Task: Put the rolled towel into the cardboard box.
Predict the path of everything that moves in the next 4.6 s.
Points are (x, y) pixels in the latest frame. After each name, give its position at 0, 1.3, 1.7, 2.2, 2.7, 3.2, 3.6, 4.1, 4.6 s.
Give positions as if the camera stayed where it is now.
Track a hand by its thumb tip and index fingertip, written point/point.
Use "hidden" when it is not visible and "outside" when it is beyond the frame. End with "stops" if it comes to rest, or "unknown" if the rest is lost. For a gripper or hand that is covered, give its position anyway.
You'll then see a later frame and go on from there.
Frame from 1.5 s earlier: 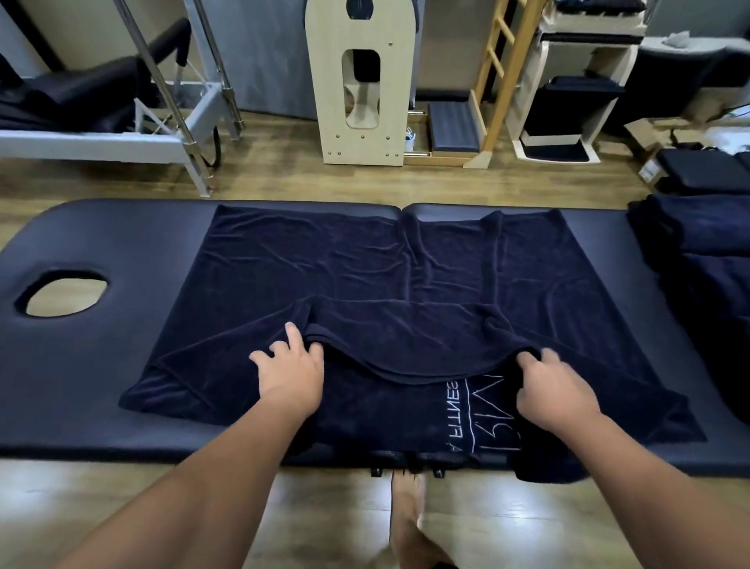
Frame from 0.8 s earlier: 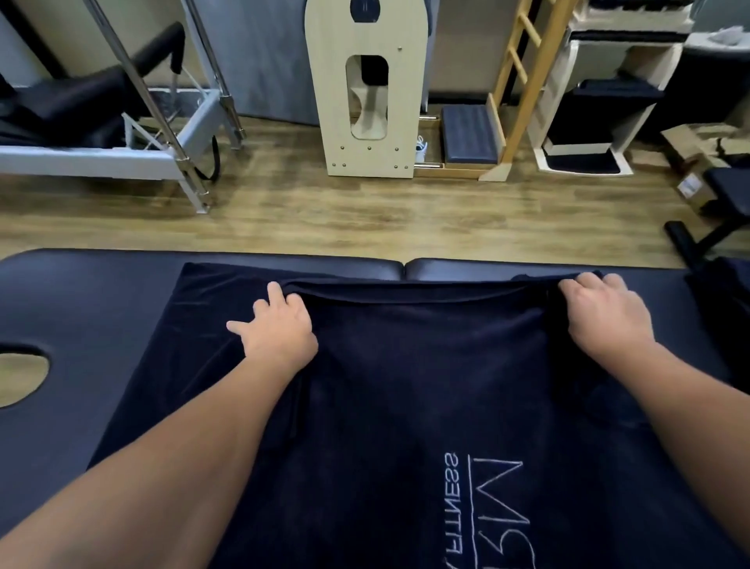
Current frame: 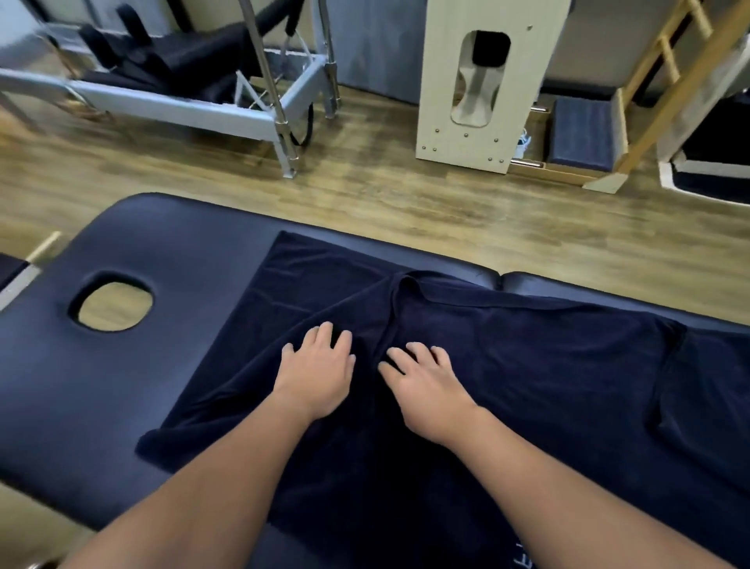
navy towel with white logo: (469, 411) (312, 385) (289, 390) (380, 372) (424, 392) (482, 399) (530, 407) (548, 415) (596, 438)
left hand: (353, 355)/(346, 336) (186, 419)/(175, 432) (141, 424)/(120, 437) (270, 400)/(244, 348) (389, 412)/(386, 314) (525, 445)/(555, 344) (562, 350)/(551, 327) (602, 342)/(619, 307) (682, 311)/(676, 318)
right hand: (405, 398)/(386, 365) (281, 240)/(287, 236) (252, 243)/(248, 223) (305, 338)/(310, 306) (503, 342)/(516, 319) (611, 413)/(628, 392) outside/(745, 318) (743, 424)/outside outside

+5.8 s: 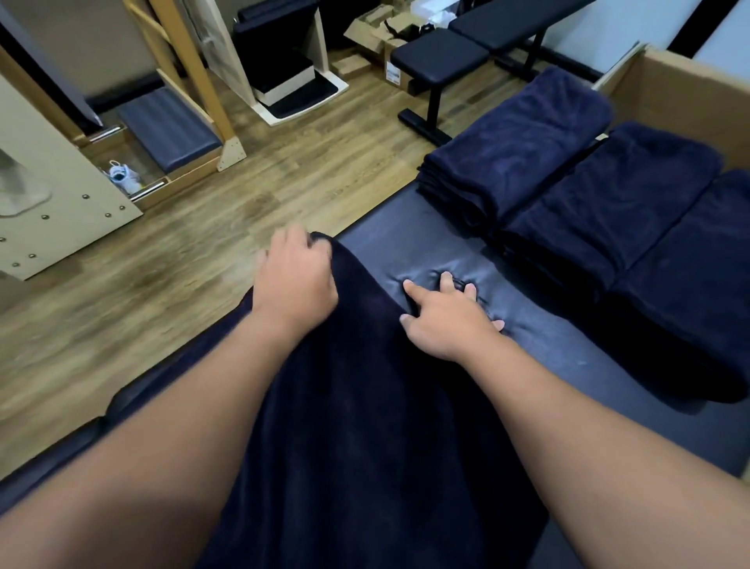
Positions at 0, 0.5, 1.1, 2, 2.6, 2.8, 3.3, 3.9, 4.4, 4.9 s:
navy towel with white logo: (340, 452) (335, 480) (378, 483) outside outside outside outside outside outside outside
left hand: (324, 273)/(316, 265) (367, 357)/(335, 299) (380, 324)/(438, 282) (272, 358)/(285, 363) outside outside outside outside outside outside
right hand: (405, 314)/(407, 276) (465, 392)/(487, 387) (524, 420)/(549, 413) (506, 549)/(477, 498) outside outside unknown

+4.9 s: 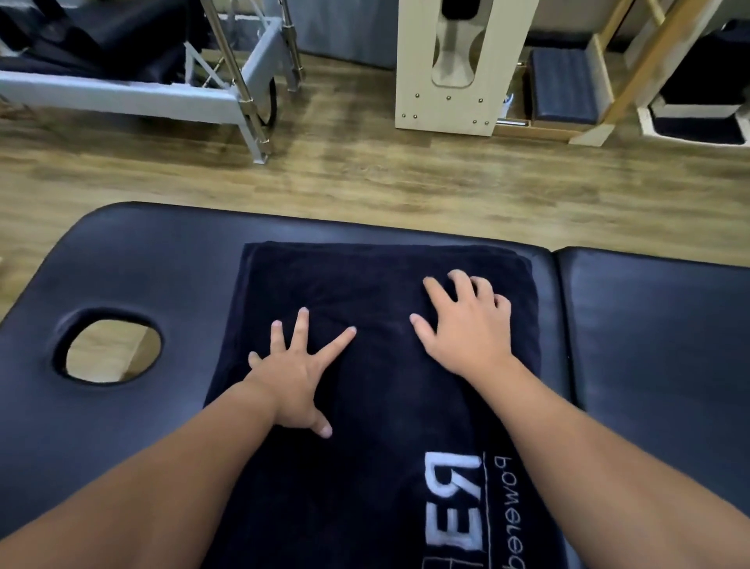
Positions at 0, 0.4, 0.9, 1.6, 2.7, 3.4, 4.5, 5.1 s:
navy towel with white logo: (381, 399) (376, 412) (361, 440) (351, 455) (379, 308) (381, 311) outside outside
left hand: (330, 432)/(352, 325) (331, 431)/(350, 331) outside/(314, 502) (181, 560)/(218, 529) (357, 329)/(369, 285) (308, 289)/(260, 241) (369, 482)/(378, 383) outside
right hand: (416, 318)/(433, 288) (407, 381)/(423, 329) outside outside (397, 306)/(406, 285) (456, 301)/(514, 254) outside outside

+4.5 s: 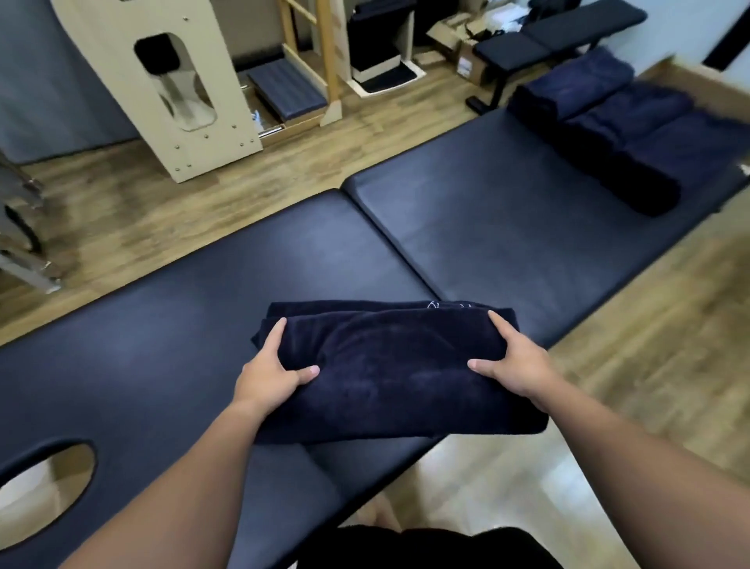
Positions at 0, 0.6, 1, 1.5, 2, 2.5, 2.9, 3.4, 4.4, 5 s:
navy towel with white logo: (398, 371) (640, 526) outside outside outside outside outside outside (693, 112) (610, 159)
left hand: (318, 368)/(282, 317) (546, 456)/(543, 392) (661, 452)/(664, 393) outside outside outside outside outside (673, 125)/(650, 119) (595, 167)/(577, 163)
right hand: (467, 361)/(490, 309) (721, 557)/outside outside outside outside outside outside outside (694, 104)/(684, 88) (618, 146)/(612, 134)

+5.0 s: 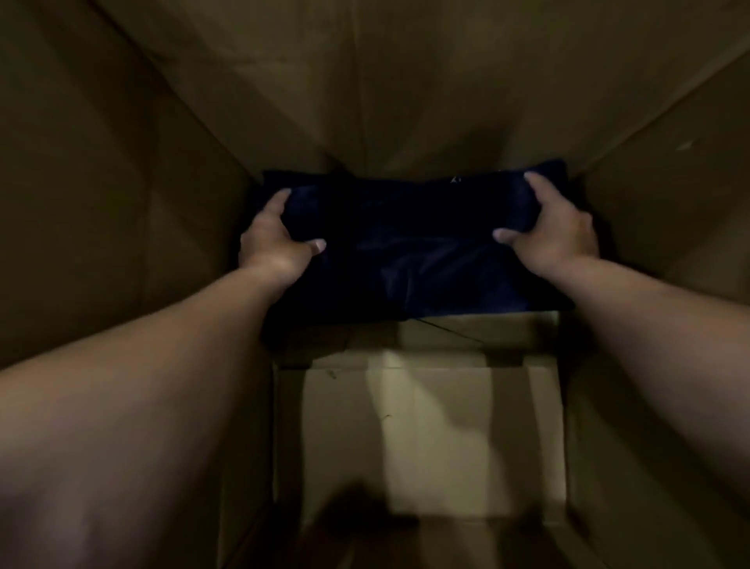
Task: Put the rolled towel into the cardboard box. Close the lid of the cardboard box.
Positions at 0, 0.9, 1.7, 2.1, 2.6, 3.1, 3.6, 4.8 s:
navy towel with white logo: (410, 246) (394, 291) stops
left hand: (319, 237)/(284, 185) (367, 309)/(338, 271) unknown
right hand: (500, 224)/(535, 170) (432, 326)/(449, 286) unknown

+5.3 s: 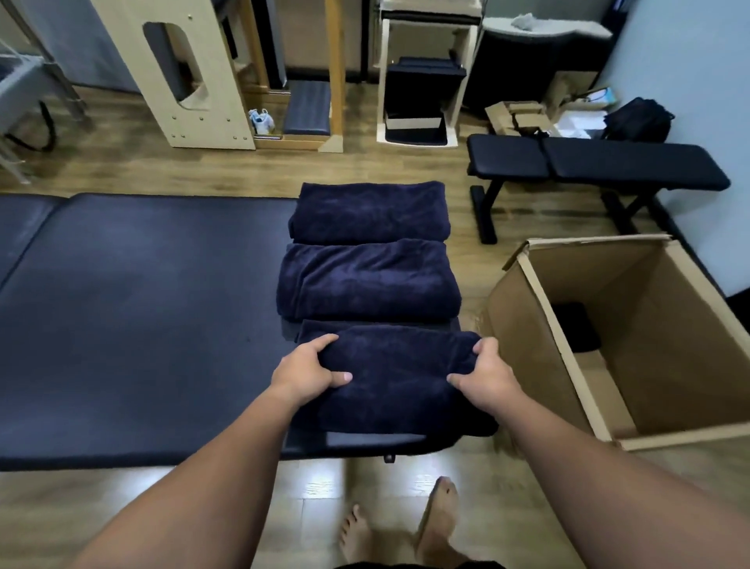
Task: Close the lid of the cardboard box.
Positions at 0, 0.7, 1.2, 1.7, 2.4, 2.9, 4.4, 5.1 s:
folded plain navy towel: (393, 378) (602, 510) (747, 521) outside (606, 371) (550, 375) (557, 380) (557, 380)
left hand: (351, 377)/(336, 336) (539, 474)/(535, 430) (686, 487)/(669, 444) (699, 397)/(673, 367) (581, 371)/(565, 354) (524, 375)/(518, 361) (696, 404)/(681, 423) outside
right hand: (450, 376)/(473, 355) (681, 536)/(704, 517) outside outside (631, 361)/(632, 346) (571, 369)/(577, 359) (725, 403)/(707, 409) outside/(737, 533)

